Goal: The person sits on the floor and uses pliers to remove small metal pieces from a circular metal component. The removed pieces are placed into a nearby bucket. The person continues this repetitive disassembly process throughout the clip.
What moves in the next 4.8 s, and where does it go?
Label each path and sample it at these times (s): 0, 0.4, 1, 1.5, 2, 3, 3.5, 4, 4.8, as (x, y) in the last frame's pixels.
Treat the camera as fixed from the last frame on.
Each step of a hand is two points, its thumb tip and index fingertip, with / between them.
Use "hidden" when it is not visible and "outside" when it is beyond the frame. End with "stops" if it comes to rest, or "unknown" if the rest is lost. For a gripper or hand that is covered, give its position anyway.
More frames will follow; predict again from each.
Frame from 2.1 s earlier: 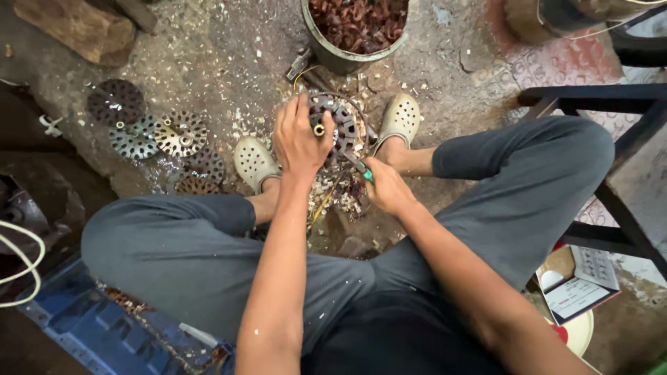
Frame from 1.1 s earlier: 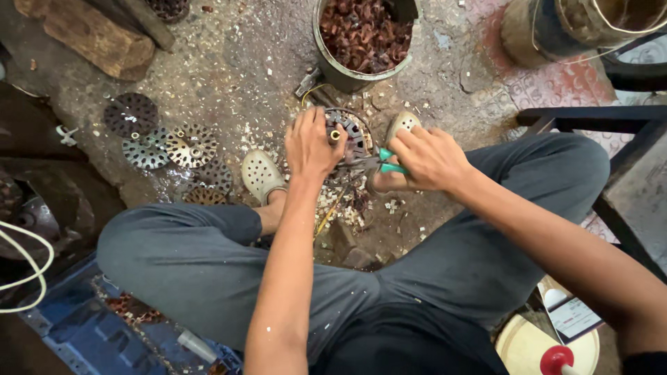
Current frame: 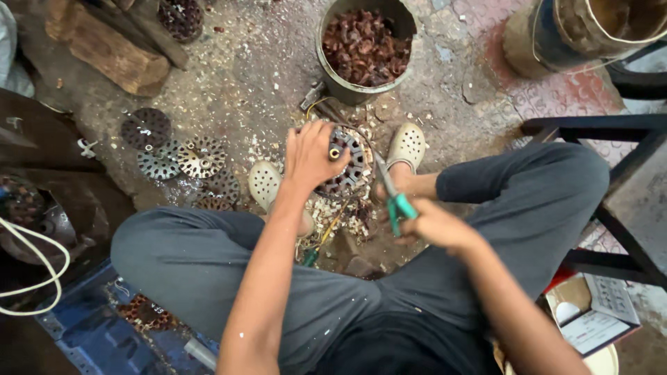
teal-handled pliers: (395, 200) (372, 224) (373, 208) (375, 199) (362, 210) (384, 184) (367, 199) (375, 201) (382, 202)
round slotted motor stator with shaft: (338, 161) (341, 162) (337, 157) (338, 160) (337, 154) (340, 141) stops
left hand: (346, 150)/(332, 127) (344, 141)/(329, 132) (341, 133)/(326, 123) (340, 134)/(325, 119) (342, 136)/(330, 118) (345, 119)/(324, 108) (345, 116)/(327, 104) (342, 119)/(327, 106) (342, 125)/(326, 107)
right hand: (399, 228)/(389, 219) (368, 248)/(366, 233) (371, 219)/(379, 217) (376, 210)/(382, 204) (361, 209)/(355, 220) (392, 210)/(397, 175) (383, 230)/(365, 213) (372, 204)/(377, 211) (380, 224)/(393, 223)

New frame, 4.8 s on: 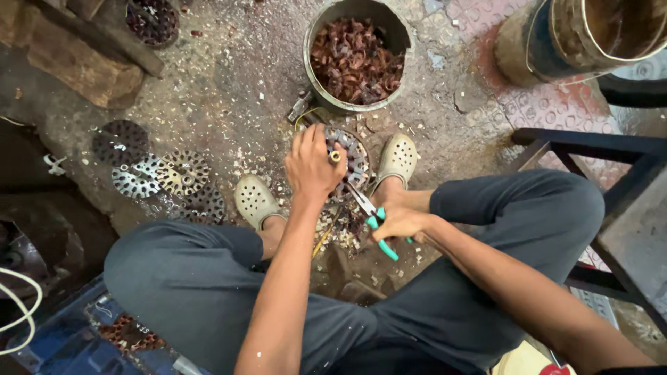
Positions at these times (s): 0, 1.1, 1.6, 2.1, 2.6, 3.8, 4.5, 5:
teal-handled pliers: (375, 218) (371, 209) (376, 211) (362, 223) (360, 222) (368, 210) (386, 207) (385, 228)
round slotted motor stator with shaft: (337, 164) (334, 162) (338, 153) (339, 156) (340, 160) (336, 153) (339, 148) (343, 147)
left hand: (336, 144)/(319, 125) (338, 142)/(320, 121) (346, 140)/(321, 122) (343, 142)/(326, 123) (340, 143)/(325, 123) (343, 137)/(324, 117) (347, 137)/(325, 116) (349, 137)/(327, 115)
right hand: (373, 240)/(387, 240) (371, 234)/(385, 193) (386, 242)/(384, 224) (366, 266)/(358, 243) (365, 254)/(356, 233) (378, 213)/(356, 217) (397, 240)/(386, 204) (394, 245)/(381, 230)

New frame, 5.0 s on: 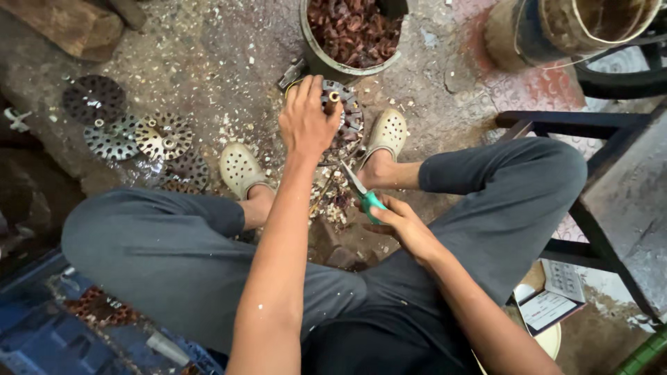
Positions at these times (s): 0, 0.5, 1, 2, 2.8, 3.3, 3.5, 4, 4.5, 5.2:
teal-handled pliers: (368, 199) (371, 177) (363, 179) (373, 177) (373, 172) (367, 183) (344, 200) (359, 198) (372, 203) (376, 176)
right hand: (376, 216)/(364, 202) (368, 185)/(377, 184) (379, 165)/(359, 181) (381, 203)/(382, 184) (360, 182)/(370, 181) (365, 201)/(366, 200) (352, 204)/(347, 214) (366, 228)/(347, 203) (385, 236)/(378, 186) (387, 213)/(391, 162)

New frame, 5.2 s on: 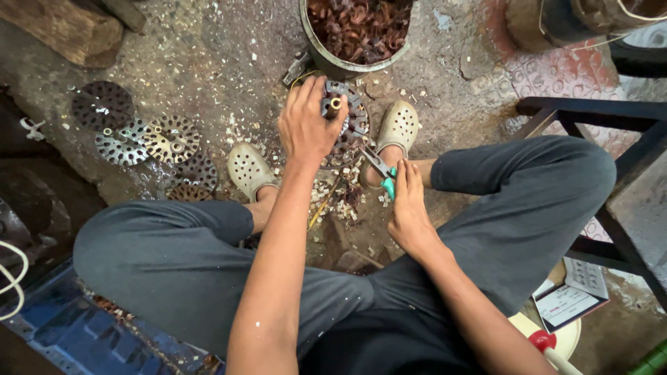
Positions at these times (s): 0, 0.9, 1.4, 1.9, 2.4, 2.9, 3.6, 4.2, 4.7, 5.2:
teal-handled pliers: (389, 176) (389, 167) (390, 159) (383, 169) (383, 182) (378, 187) (377, 212) (377, 171) (394, 160) (392, 144)
small copper winding piece: hidden hidden hidden hidden (365, 145) (365, 138) (369, 164) (379, 132) (363, 128) (358, 132)
left hand: (344, 97)/(321, 77) (344, 99)/(319, 78) (345, 101)/(319, 76) (347, 103)/(321, 76) (340, 101)/(321, 77) (349, 112)/(333, 80) (341, 106)/(336, 78) (351, 115)/(324, 81) (342, 103)/(322, 72) (343, 104)/(322, 74)
right hand: (401, 214)/(404, 161) (383, 182)/(400, 185) (384, 172)/(405, 148) (377, 167)/(383, 180) (393, 174)/(388, 190) (372, 191)/(371, 204) (372, 219)/(367, 225) (370, 176)/(365, 184) (397, 187)/(403, 141) (396, 167)/(397, 123)

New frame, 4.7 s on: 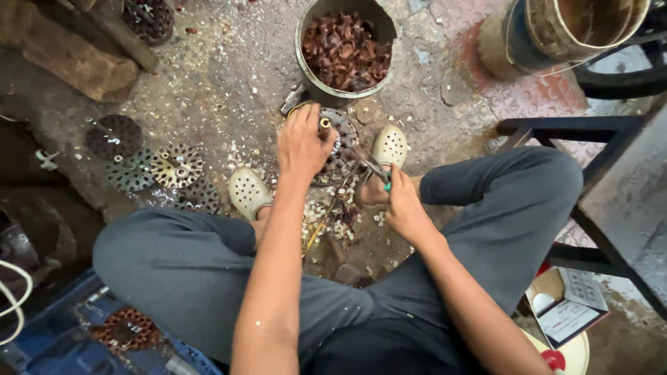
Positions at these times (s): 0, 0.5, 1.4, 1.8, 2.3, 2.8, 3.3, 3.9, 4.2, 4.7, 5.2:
teal-handled pliers: (387, 181) (383, 166) (372, 201) (401, 42) (405, 59) (395, 52) (389, 63) (383, 233) (387, 218) (376, 162) (372, 199)
small copper winding piece: (356, 154) (351, 157) (352, 158) outside hidden hidden hidden hidden hidden hidden hidden
left hand: (336, 131)/(317, 106) (336, 132)/(317, 107) (333, 134)/(313, 109) (334, 137)/(314, 109) (325, 132)/(309, 107) (325, 132)/(311, 109) (324, 129)/(309, 106) (334, 134)/(321, 108) (330, 128)/(323, 121) (331, 129)/(324, 123) (342, 138)/(332, 132)
right hand: (392, 207)/(393, 164) (389, 187)/(386, 147) (373, 194)/(357, 201) (397, 61)/(400, 51) (409, 72)/(407, 34) (399, 69)/(393, 41) (400, 86)/(386, 41) (385, 263)/(361, 234) (391, 253)/(362, 220) (360, 192)/(352, 165) (380, 226)/(366, 209)

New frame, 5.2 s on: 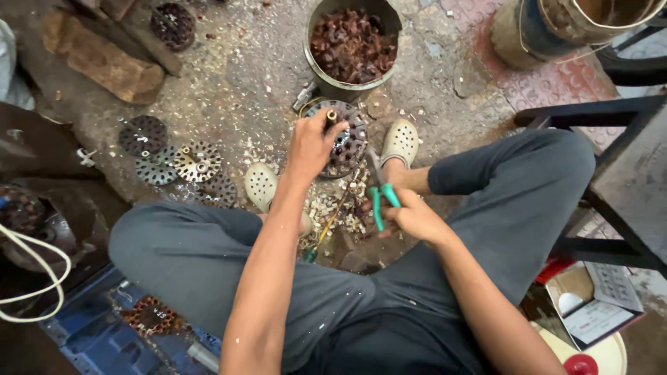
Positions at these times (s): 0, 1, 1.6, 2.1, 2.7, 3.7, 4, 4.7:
teal-handled pliers: (381, 190) (376, 186) (368, 184) (364, 193) (380, 170) (395, 12) (400, 48) (362, 193)
small copper winding piece: hidden hidden hidden (348, 160) (344, 167) outside hidden hidden
left hand: (347, 127)/(337, 123) (322, 108)/(307, 109) (321, 104)/(309, 105) (326, 109)/(312, 106) (340, 122)/(312, 104) (334, 121)/(306, 108) (335, 120)/(306, 107) (338, 106)/(315, 103)
right hand: (389, 216)/(375, 200) (387, 203)/(392, 195) (367, 189)/(371, 177) (376, 195)/(360, 201) (392, 193)/(387, 165) (395, 40)/(390, 38) (407, 70)/(412, 70) (375, 217)/(371, 209)

